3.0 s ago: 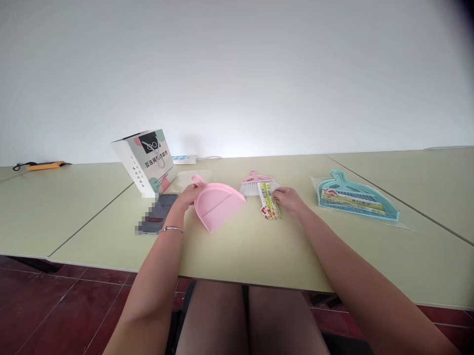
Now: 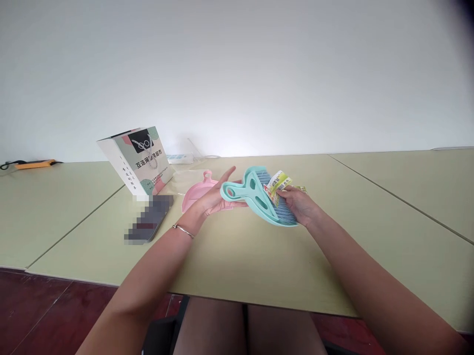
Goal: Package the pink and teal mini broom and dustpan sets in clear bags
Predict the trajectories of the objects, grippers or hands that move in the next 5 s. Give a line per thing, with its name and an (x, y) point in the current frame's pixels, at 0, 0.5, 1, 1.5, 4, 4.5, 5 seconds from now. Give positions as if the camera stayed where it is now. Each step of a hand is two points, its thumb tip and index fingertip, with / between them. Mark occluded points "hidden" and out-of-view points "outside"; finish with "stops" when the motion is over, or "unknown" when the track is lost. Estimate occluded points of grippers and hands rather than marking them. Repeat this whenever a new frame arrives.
teal dustpan: (261, 198) (266, 199) (249, 203) (199, 174) (230, 206) (232, 209) (237, 212)
teal mini broom: (259, 193) (266, 194) (250, 200) (260, 176) (279, 183) (240, 209) (239, 211)
printed label card: (277, 185) (279, 184) (306, 200) stops
left hand: (238, 186)/(235, 164) (255, 195)/(256, 174) (248, 192)/(253, 180) (208, 174)/(197, 174) (225, 184)/(229, 177) (228, 186)/(233, 180) (228, 188)/(235, 183)
right hand: (274, 191)/(271, 187) (275, 193)/(276, 190) (254, 200)/(252, 189) (270, 184)/(261, 181) (289, 178)/(289, 176) (250, 209)/(256, 202) (243, 209)/(251, 205)

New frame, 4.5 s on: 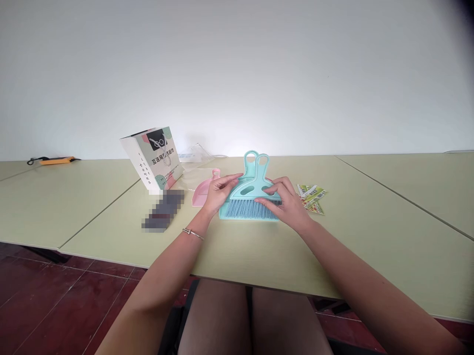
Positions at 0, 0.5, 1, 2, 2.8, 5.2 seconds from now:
teal dustpan: (244, 194) (250, 197) (250, 197) (250, 205) (253, 219) (261, 205)
teal mini broom: (253, 193) (250, 197) (251, 196) (249, 202) (253, 215) (261, 201)
printed label card: (312, 195) (312, 195) (312, 195) (312, 195) (312, 195) (311, 184)
left hand: (238, 180)/(242, 175) (239, 182)/(244, 178) (248, 186)/(248, 177) (243, 183)/(240, 185) (253, 190)/(246, 200) (249, 190)/(248, 193)
right hand: (258, 201)/(264, 196) (252, 201)/(259, 199) (250, 201)/(257, 197) (257, 190)/(251, 188) (252, 193)/(252, 203) (310, 179)/(320, 172)

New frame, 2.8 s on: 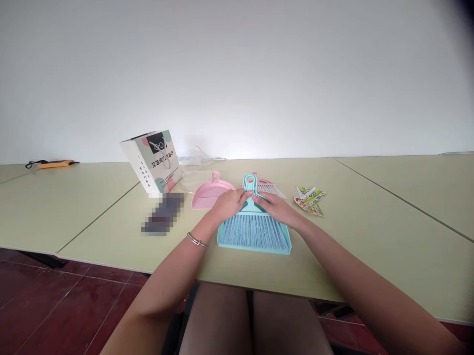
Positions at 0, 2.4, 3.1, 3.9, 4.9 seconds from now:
teal dustpan: (253, 222) (261, 208) hidden (259, 187) (261, 191)
teal mini broom: (253, 218) (261, 204) hidden (256, 181) (258, 186)
printed label card: (310, 197) (310, 186) (258, 197) (263, 191) (265, 191)
right hand: (252, 195)/(252, 205) (309, 181)/(319, 174) (261, 191)/(270, 187) (264, 187)/(263, 186) (266, 190)/(267, 185)

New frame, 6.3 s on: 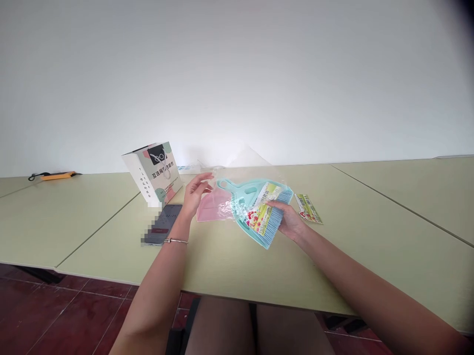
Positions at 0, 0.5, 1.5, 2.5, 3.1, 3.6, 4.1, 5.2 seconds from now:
teal dustpan: (256, 208) (255, 208) (283, 195) (261, 206) (268, 196) (256, 203) (248, 212) (251, 207)
teal mini broom: (253, 204) (252, 204) (280, 190) (258, 202) (266, 192) (254, 199) (247, 207) (251, 205)
printed label card: (265, 209) (264, 210) (293, 193) (270, 205) (273, 196) (256, 206) (247, 214) (250, 206)
large clear plastic bag: (238, 187) (239, 198) (204, 229) (222, 215) (225, 186) (234, 188) (237, 194) (245, 196)
left hand: (209, 183)/(212, 175) (234, 194)/(233, 192) (202, 193)/(189, 199) (220, 184)/(226, 185) (215, 180)/(232, 180) (250, 208)/(250, 197) (237, 216)/(241, 207) (237, 210)/(240, 195)
right hand: (263, 202)/(260, 197) (262, 202)/(260, 196) (287, 191)/(282, 187) (268, 199)/(263, 193) (272, 195)/(274, 189) (259, 202)/(258, 196) (264, 199)/(257, 200) (260, 207)/(260, 201)

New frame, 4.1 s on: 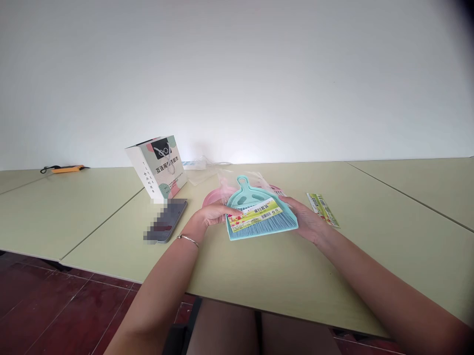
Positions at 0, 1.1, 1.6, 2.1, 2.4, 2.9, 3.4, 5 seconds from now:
teal dustpan: (256, 211) (260, 206) (258, 207) (254, 205) (253, 202) (253, 199) (258, 197) (262, 189)
teal mini broom: (255, 206) (260, 203) (258, 205) (254, 204) (253, 202) (253, 199) (258, 196) (262, 187)
printed label card: (255, 213) (259, 205) (254, 204) (250, 200) (248, 198) (249, 194) (253, 191) (258, 187)
large clear plastic bag: (246, 192) (254, 194) (254, 196) (252, 197) (253, 197) (253, 197) (258, 197) (262, 193)
left hand: (244, 215)/(249, 205) (244, 210)/(248, 192) unknown
right hand: (274, 198)/(266, 198) (269, 206)/(269, 200) (274, 210)/(264, 203) (280, 219)/(271, 209) (277, 210)/(277, 212) (274, 205)/(275, 219) (275, 210)/(284, 216) (278, 199)/(280, 195)

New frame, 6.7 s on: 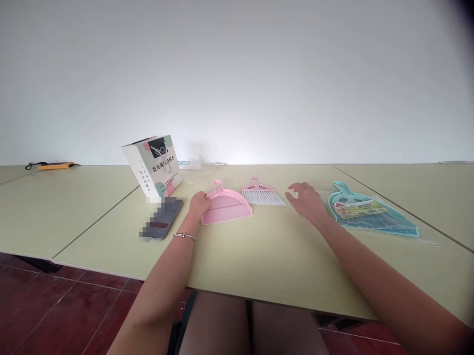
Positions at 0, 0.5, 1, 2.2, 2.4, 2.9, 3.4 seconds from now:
pink dustpan: (225, 205) (231, 195) (245, 200) (246, 202) (246, 207) (246, 209) (249, 213)
pink mini broom: (260, 193) (264, 193) hidden (293, 175) (251, 194) (246, 203) (248, 207)
left hand: (207, 200)/(209, 197) (216, 183)/(219, 186) (231, 186)/(234, 188) (231, 188)/(236, 188) (232, 189)/(236, 190) (236, 191)/(235, 194) (241, 195)/(240, 197)
right hand: (290, 191)/(291, 188) (255, 191)/(270, 189) unknown

